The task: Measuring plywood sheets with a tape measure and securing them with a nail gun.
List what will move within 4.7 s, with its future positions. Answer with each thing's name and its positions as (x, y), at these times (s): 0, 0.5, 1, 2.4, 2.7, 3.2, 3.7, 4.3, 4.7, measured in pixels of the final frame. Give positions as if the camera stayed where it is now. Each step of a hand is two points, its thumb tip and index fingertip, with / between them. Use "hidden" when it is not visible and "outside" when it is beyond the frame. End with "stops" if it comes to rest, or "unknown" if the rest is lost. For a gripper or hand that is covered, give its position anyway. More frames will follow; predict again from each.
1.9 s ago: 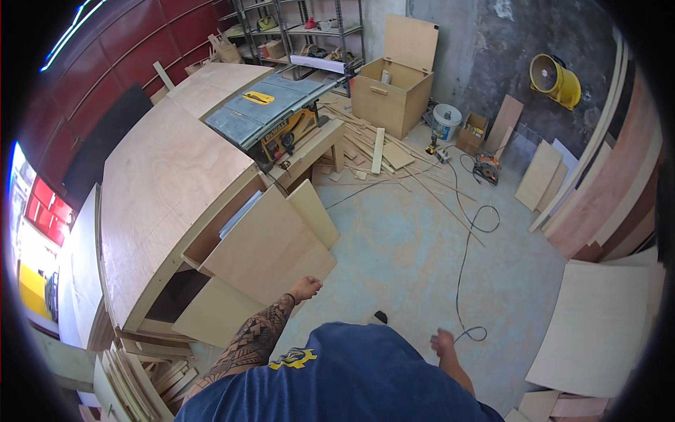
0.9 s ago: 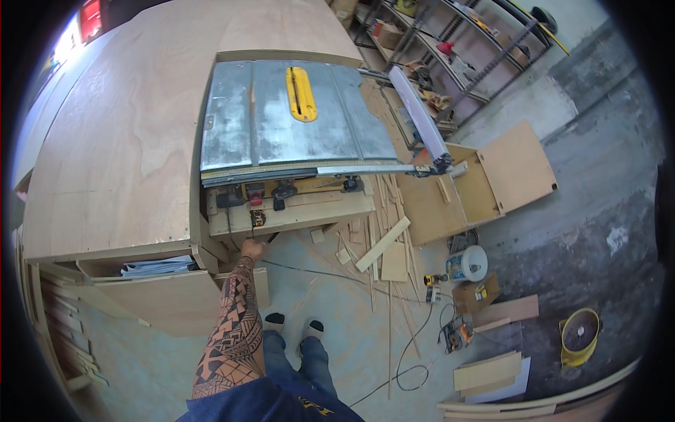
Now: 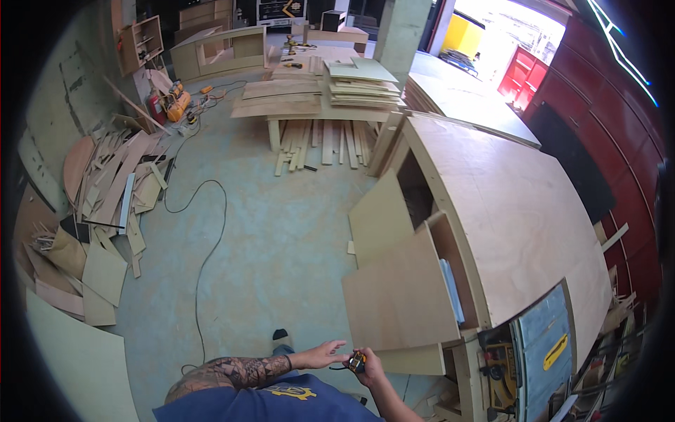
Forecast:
yellow and black tape measure: (356, 363) (296, 290) (189, 266) (212, 142) (214, 135) (218, 141) (227, 158) (244, 174) (244, 169)
medium plywood sheet: hidden (278, 98) (278, 98) (278, 98) (281, 98) (271, 83) stops
large pale plywood sheet: (274, 108) (274, 108) (274, 108) (274, 106) (278, 105) (260, 99) stops
left hand: (349, 350)/(350, 344) (278, 275)/(280, 266) (190, 260)/(194, 260) (216, 126)/(216, 132) (217, 120)/(217, 125) (221, 123)/(222, 129) (227, 135)/(227, 139) (235, 147)/(236, 150) (235, 141)/(236, 146)
right hand: (364, 345)/(356, 346) (289, 272)/(285, 277) (352, 147)/(353, 154) (255, 123)/(255, 130) (262, 120)/(260, 126) (277, 98)/(278, 103) (271, 120)/(274, 125) (279, 102)/(283, 107) (271, 104)/(275, 109)

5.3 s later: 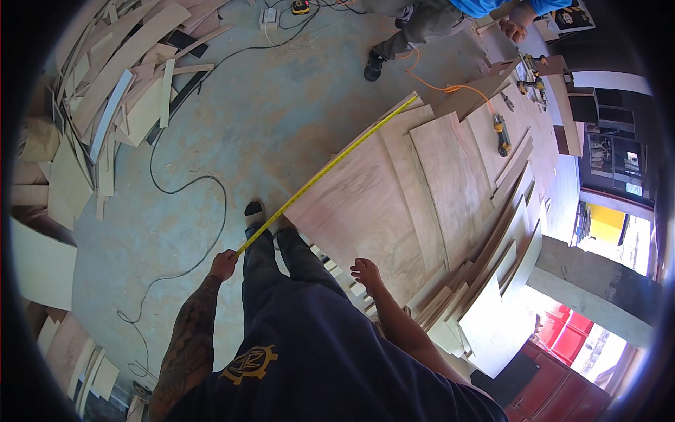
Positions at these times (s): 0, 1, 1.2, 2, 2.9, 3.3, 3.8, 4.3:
yellow and black tape measure: (234, 255) (240, 252) (240, 251) (245, 246) (218, 249) (203, 256) (196, 252) (196, 260)
left hand: (238, 255)/(237, 256) (241, 250)/(242, 249) (242, 250)/(244, 248) (248, 246)/(249, 244) (223, 249)/(222, 245) (212, 253)/(205, 249) (205, 251)/(199, 245) (205, 260)/(199, 266)
right hand: (356, 259)/(354, 261) (366, 256)/(365, 256) (365, 254)/(364, 254) (358, 234)/(358, 233) (316, 198)/(318, 195) (324, 216)/(329, 217) (294, 223)/(297, 220) (313, 255)/(312, 254)

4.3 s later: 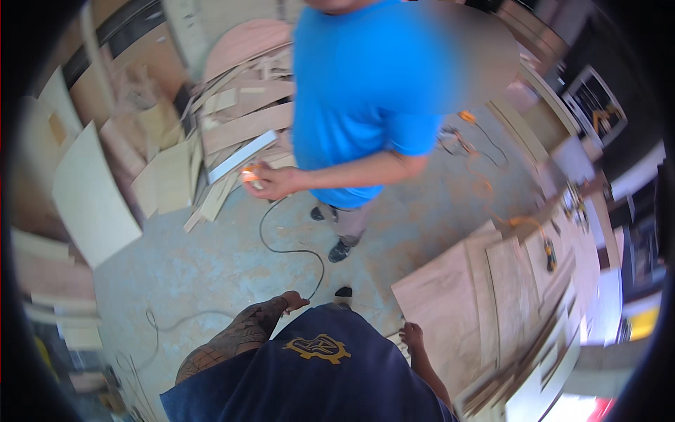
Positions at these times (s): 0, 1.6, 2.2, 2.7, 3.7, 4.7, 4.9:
yellow and black tape measure: (299, 302) hidden (296, 317) (387, 375) (389, 417) (418, 326) (422, 324)
medium plywood sheet: (485, 301) (485, 301) (485, 301) (485, 301) (476, 297) (455, 311) (452, 332)
left hand: (310, 304)/(299, 308) (246, 272)/(245, 281) (307, 318)/(304, 318) (398, 369)/(401, 359) (460, 258)/(460, 237) (456, 267)/(467, 250) (447, 280)/(460, 266)

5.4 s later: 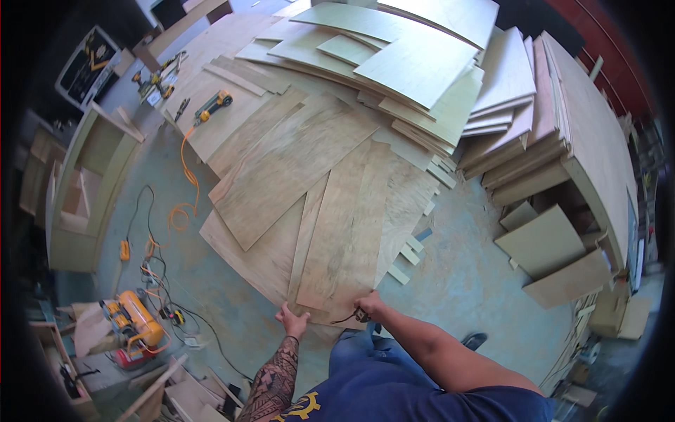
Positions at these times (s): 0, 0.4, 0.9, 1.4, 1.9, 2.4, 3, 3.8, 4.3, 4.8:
yellow and black tape measure: (362, 313) (368, 326) (343, 345) (340, 351) (345, 330) (341, 326) (354, 328) (349, 337) (347, 332) (345, 325)
wide plywood sheet with reddish streak: (290, 169) (290, 169) (290, 169) (290, 169) (290, 169) (290, 169) (281, 177) (298, 203) stops
narrow plywood strip: (332, 227) (334, 239) (345, 242) (354, 245) (361, 230) (352, 228) (355, 231) stops
medium plywood sheet: (365, 237) (369, 256) (371, 264) (378, 270) (379, 259) (373, 254) (380, 253) (380, 263) stops
left hand: (307, 316)/(284, 303) (308, 333)/(291, 320) (286, 326)/(274, 313) (289, 320)/(276, 309) (289, 304)/(273, 292) (281, 299)/(271, 296) (247, 241)/(231, 231) (254, 228)/(230, 207) (249, 240)/(222, 222) (267, 281)/(261, 283)
right hand: (353, 304)/(364, 298) (362, 312)/(372, 308) (347, 328)/(356, 328) (346, 332)/(356, 333) (350, 314)/(357, 314) (345, 310)/(348, 316) (358, 315)/(368, 310) (357, 320)/(369, 314) (357, 318)/(374, 310) (348, 312)/(373, 305)

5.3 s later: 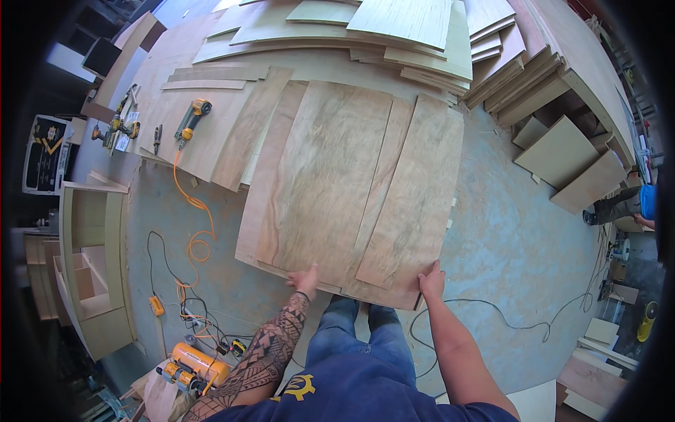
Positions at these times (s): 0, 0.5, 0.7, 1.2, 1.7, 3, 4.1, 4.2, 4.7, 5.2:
yellow and black tape measure: (424, 285) (433, 274) (418, 276) (388, 284) (361, 325) (221, 284) (215, 252) (213, 252) (213, 255) (235, 278)
wide plywood sheet with reddish streak: (327, 177) (332, 178) (317, 183) (300, 176) (288, 177) stops
narrow plywood strip: (404, 193) (410, 190) (389, 192) (369, 188) (361, 191) stops
medium plywood sheet: (435, 209) (439, 207) (421, 207) (405, 203) (397, 210) stops
left hand: (316, 265)/(292, 274) (292, 244)/(261, 224) (275, 259)/(247, 238) (332, 276)/(325, 265) (367, 334)/(363, 318) (222, 283)/(225, 277) (219, 250)/(216, 245) (218, 250)/(215, 244) (217, 251)/(216, 245) (239, 278)/(242, 273)
right hand: (422, 277)/(442, 259) (435, 261)/(450, 245) (417, 262)/(431, 246) (389, 265)/(391, 267) (368, 314)/(366, 317) (357, 300)/(359, 306) (344, 340)/(355, 339) (341, 337)/(351, 335) (329, 332)/(341, 328) (332, 325)/(340, 321)

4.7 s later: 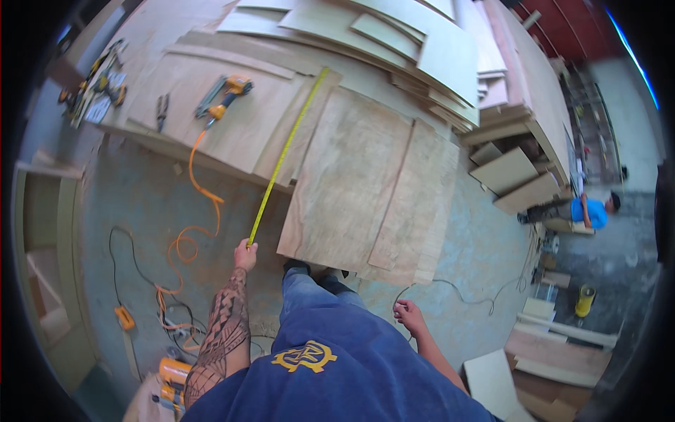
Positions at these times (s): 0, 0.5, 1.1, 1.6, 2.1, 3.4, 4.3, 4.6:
yellow and black tape measure: (249, 249) (291, 272) (305, 295) (284, 315) (242, 326) (246, 316) (297, 318) (281, 310)
left hand: (256, 245)/(251, 238) (299, 272)/(295, 267) (317, 285)/(311, 280) (293, 303)/(288, 297) (247, 324)/(245, 320) (250, 311)/(249, 308) (305, 317)/(297, 311) (290, 313)/(285, 302)
right hand: (398, 304)/(399, 301) (387, 301)/(387, 299) (409, 312)/(406, 312) (369, 278)/(362, 280) (377, 272)/(374, 273) (401, 265)/(427, 258) (410, 270)/(430, 265) (411, 278)/(427, 280)

